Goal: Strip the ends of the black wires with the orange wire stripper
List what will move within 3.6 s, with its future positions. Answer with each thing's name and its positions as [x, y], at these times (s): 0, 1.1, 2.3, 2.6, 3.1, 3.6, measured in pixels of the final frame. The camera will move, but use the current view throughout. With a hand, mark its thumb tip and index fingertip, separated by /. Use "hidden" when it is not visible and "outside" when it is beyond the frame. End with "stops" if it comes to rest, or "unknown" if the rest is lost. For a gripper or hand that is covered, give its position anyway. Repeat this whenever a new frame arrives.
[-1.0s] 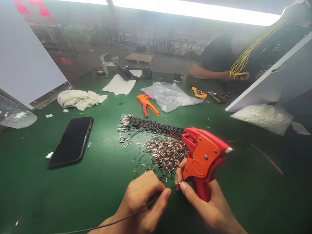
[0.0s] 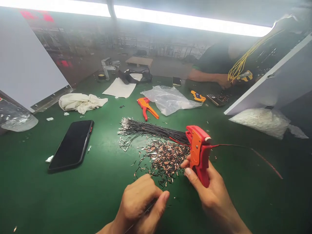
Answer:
orange and red wire stripper: [199, 153] [183, 180] [176, 185] [173, 190] stops
single black wire: [146, 211] [117, 201] [144, 189] [146, 196] [145, 202] [144, 203]
left hand: [161, 192]/[163, 207] [141, 177]/[144, 192] [147, 183]/[146, 206] [150, 186]/[149, 210] [152, 191]/[150, 214] [154, 190]/[149, 214]
right hand: [188, 166]/[185, 163] [181, 231]/[166, 195] outside/[156, 212] outside/[154, 222] [177, 228]/[160, 222] [177, 224]/[162, 223]

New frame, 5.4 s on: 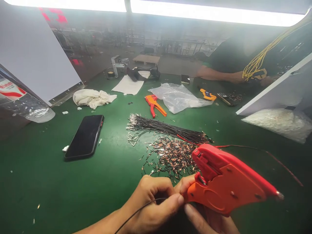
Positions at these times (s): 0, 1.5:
orange and red wire stripper: [224, 185] [208, 168]
single black wire: [146, 205] [124, 143]
left hand: [186, 201]/[168, 212] [157, 145]/[155, 154]
right hand: [187, 204]/[181, 194] [211, 216]/[191, 191]

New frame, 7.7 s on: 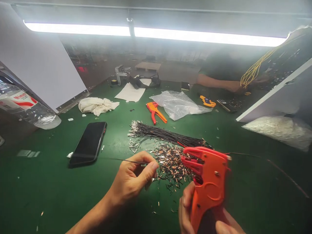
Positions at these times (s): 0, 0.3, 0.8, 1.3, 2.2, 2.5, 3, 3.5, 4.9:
orange and red wire stripper: hidden [209, 174] [205, 180] [199, 180] [184, 171] [182, 170] [202, 162] [204, 163] [206, 179]
single black wire: [124, 161] [131, 180] [137, 210] [156, 211] hidden hidden [155, 191] [162, 199] [157, 184]
left hand: [158, 163]/[153, 175] [167, 175]/[164, 187] [177, 193]/[176, 205] [176, 195]/[178, 207] [174, 201]/[178, 221] [172, 198]/[175, 221] [161, 179]/[161, 196] [173, 189]/[177, 198] [157, 186]/[160, 211]

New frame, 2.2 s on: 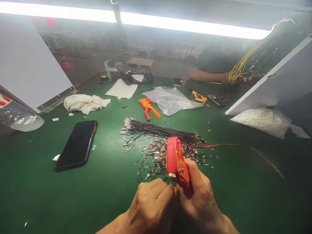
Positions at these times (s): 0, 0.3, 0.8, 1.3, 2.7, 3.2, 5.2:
orange and red wire stripper: [178, 166] [176, 165] [195, 155] [197, 156] [199, 171] [191, 177] [180, 189]
single black wire: hidden hidden [150, 188] [158, 195] [151, 181] [156, 184] [147, 213]
left hand: [169, 195]/[173, 215] [167, 193]/[170, 215] [156, 175]/[156, 192] [168, 184]/[171, 193] [151, 182]/[155, 207] [151, 185]/[156, 204] [151, 191]/[144, 220]
right hand: [181, 183]/[176, 171] [182, 181]/[177, 169] [191, 169]/[190, 157] [186, 172]/[182, 160] outside/[181, 193] outside/[175, 198] [182, 231]/[164, 208]

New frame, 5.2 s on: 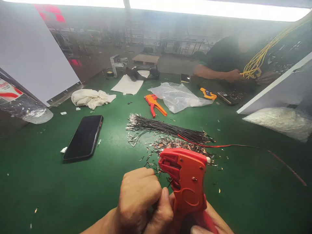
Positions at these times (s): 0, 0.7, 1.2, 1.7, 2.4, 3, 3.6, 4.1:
orange and red wire stripper: [188, 189] [186, 183] [185, 178] [187, 177] [213, 167] [215, 168] [216, 167] [200, 183]
single black wire: [154, 211] [156, 212] [165, 197] [166, 194] [153, 192] [142, 191] [150, 157] [141, 145]
left hand: [157, 188]/[150, 219] [160, 194]/[152, 225] [161, 189]/[157, 217] [162, 188]/[159, 217] [179, 211]/[170, 224] [187, 199]/[178, 214] [169, 160]/[164, 171] [147, 140]/[147, 150]
right hand: [191, 233]/[170, 206] [188, 222]/[179, 225] [188, 209]/[190, 221] [188, 203]/[186, 220] [194, 199]/[187, 190] [195, 198]/[189, 196] [204, 210]/[190, 191] [204, 201]/[183, 219]

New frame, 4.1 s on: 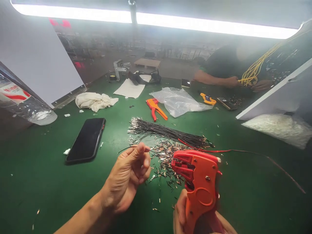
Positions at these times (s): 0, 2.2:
orange and red wire stripper: [200, 187] [232, 173]
single black wire: [144, 149] [157, 165]
left hand: [149, 143]/[149, 153] [169, 171]/[168, 176]
right hand: [203, 205]/[183, 222] [213, 183]/[191, 190]

